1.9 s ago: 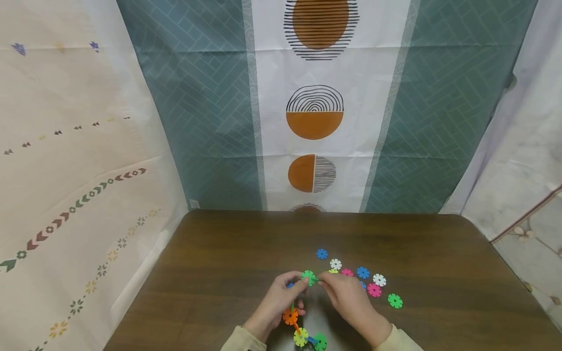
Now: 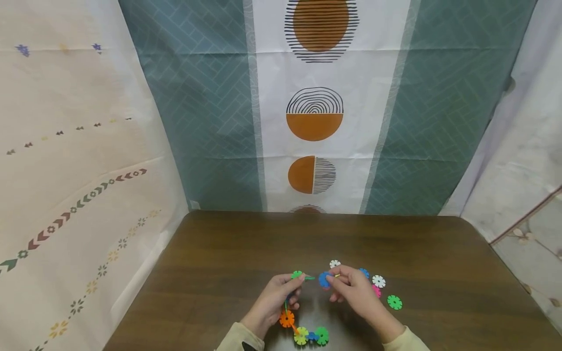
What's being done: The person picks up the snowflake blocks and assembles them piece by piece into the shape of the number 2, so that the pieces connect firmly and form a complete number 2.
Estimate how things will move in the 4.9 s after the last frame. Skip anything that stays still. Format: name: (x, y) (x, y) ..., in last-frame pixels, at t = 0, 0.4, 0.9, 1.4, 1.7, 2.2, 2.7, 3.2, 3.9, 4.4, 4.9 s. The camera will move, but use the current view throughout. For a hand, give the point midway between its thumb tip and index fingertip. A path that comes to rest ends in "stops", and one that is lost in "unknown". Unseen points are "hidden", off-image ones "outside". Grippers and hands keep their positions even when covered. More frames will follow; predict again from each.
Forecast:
blue snowflake block: (325, 280) (323, 281) (321, 282) (316, 277) (314, 278) (311, 276) (315, 281) (313, 284) (315, 283) (311, 283) (308, 280)
right hand: (324, 279) (320, 278) (318, 280) (335, 280) (340, 291) (329, 282) (326, 282) (323, 286) (321, 281) (332, 281) (330, 279)

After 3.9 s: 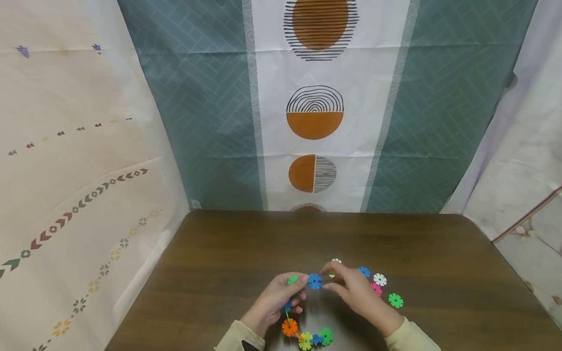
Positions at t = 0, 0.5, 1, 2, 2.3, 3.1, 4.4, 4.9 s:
blue snowflake block: (315, 282) (311, 282) (308, 278) (312, 281) (315, 284) (308, 278) stops
brown snowflake block: (325, 282) (321, 282) (319, 277) (322, 281) (324, 283) (317, 276) stops
pink snowflake block: (349, 273) (349, 273) (349, 273) (349, 273) (349, 273) (349, 273) (338, 273) (335, 276)
right hand: (322, 280) (333, 280) (331, 277) (327, 278) (328, 277) (344, 264) (334, 279) (331, 280)

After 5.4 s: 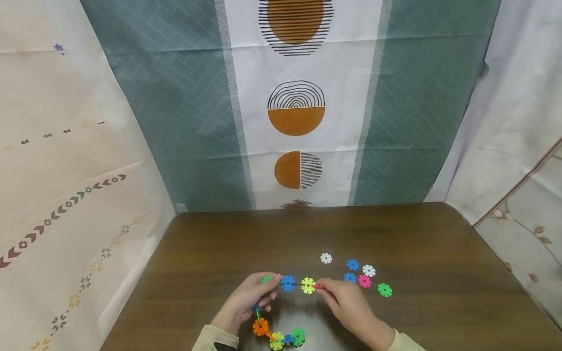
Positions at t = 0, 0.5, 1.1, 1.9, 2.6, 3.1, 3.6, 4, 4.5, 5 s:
multicolored snowflake block chain: (261, 325) (257, 325) (257, 325) (257, 322) (261, 307) (273, 288) (275, 267) (274, 262) (275, 265) (281, 261)
dark green snowflake block: hidden hidden hidden hidden (300, 289) (312, 273) (318, 270) (317, 276) (314, 290) (316, 287)
blue snowflake block: (288, 283) (286, 284) (285, 285) (285, 280) (308, 295) (319, 280) (325, 279) (321, 287) (316, 301) (318, 297)
yellow snowflake block: (308, 286) (306, 288) (306, 289) (306, 281) (326, 310) (337, 294) (337, 302) (333, 311) (325, 328) (324, 323)
pink snowflake block: (319, 287) (317, 290) (317, 291) (320, 285) (324, 299) (333, 293) (342, 288) (338, 295) (331, 309) (333, 307)
left hand: (279, 282) (277, 282) (277, 282) (276, 279) (297, 267) (288, 263) (278, 275) (275, 268) (275, 268) (274, 263)
right hand: (312, 291) (309, 294) (309, 295) (318, 288) (311, 306) (322, 289) (324, 288) (323, 299) (321, 315) (319, 313)

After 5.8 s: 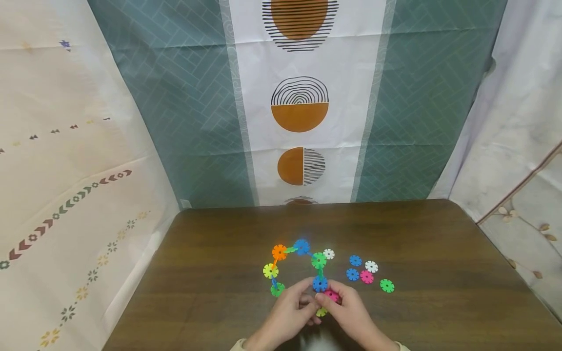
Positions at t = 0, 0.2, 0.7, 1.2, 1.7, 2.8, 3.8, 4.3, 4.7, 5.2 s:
multicolored snowflake block chain: (280, 253) (279, 253) (277, 257) (273, 266) (268, 269) (249, 285) (256, 257) (265, 245) (280, 243) (258, 257)
dark green snowflake block: (321, 272) (320, 273) (318, 274) (314, 279) (308, 279) (286, 267) (295, 258) (298, 260) stops
blue snowflake block: (321, 284) (320, 285) (319, 286) (316, 289) (312, 289) (294, 273) (301, 266) (304, 269) stops
brown snowflake block: hidden hidden hidden hidden (316, 302) (302, 282) (307, 275) (309, 277) stops
yellow snowflake block: (322, 310) (322, 311) (320, 312) (321, 317) (319, 313) (311, 289) (313, 283) (313, 285) stops
pink snowflake block: (332, 296) (331, 297) (331, 298) (330, 302) hidden (321, 296) (318, 295) stops
left hand: (321, 293) (321, 294) (319, 295) (316, 296) (311, 295) (295, 283) (304, 273) (308, 278) stops

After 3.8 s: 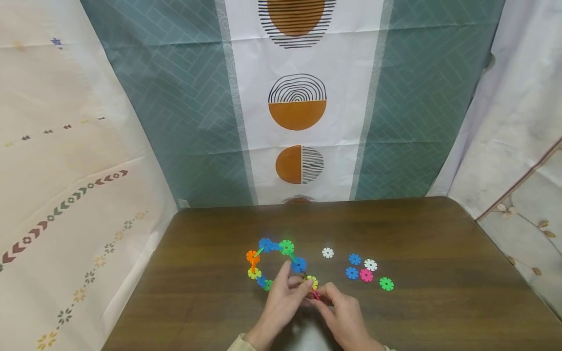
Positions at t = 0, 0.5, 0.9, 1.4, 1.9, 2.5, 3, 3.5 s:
multicolored snowflake block chain: (254, 257) (263, 245) (278, 243) (256, 257) (253, 266) (250, 263) (252, 260) hidden

